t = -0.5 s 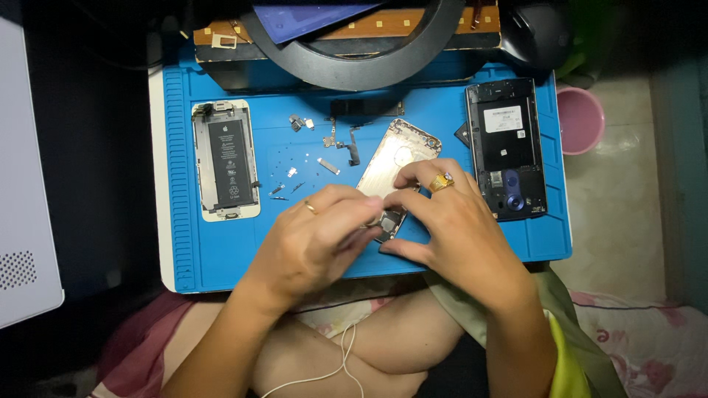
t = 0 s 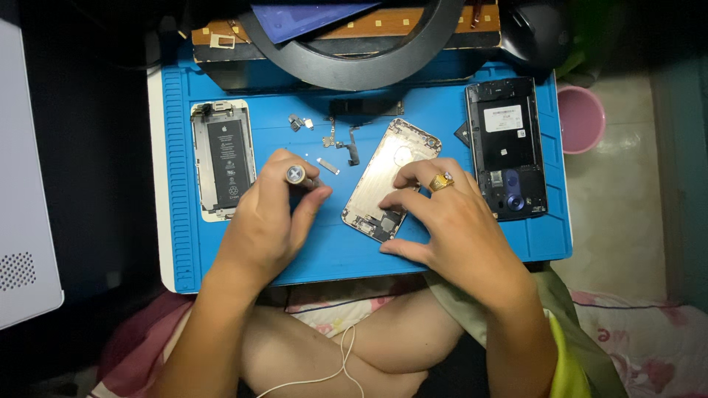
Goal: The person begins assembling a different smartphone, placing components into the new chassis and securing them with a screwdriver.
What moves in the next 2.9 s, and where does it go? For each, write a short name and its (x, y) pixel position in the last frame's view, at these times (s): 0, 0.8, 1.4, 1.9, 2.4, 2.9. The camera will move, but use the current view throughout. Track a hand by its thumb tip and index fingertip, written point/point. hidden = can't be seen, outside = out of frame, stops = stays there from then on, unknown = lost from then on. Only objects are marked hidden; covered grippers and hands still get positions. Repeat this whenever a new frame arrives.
small silver precision screwdriver: (298, 177) (295, 184) (349, 202) hidden hidden hidden
left hand: (322, 191)/(306, 173) (324, 201)/(308, 169) (357, 219)/(344, 181) (356, 225)/(375, 203) (361, 228)/(379, 206) (355, 224)/(376, 200)

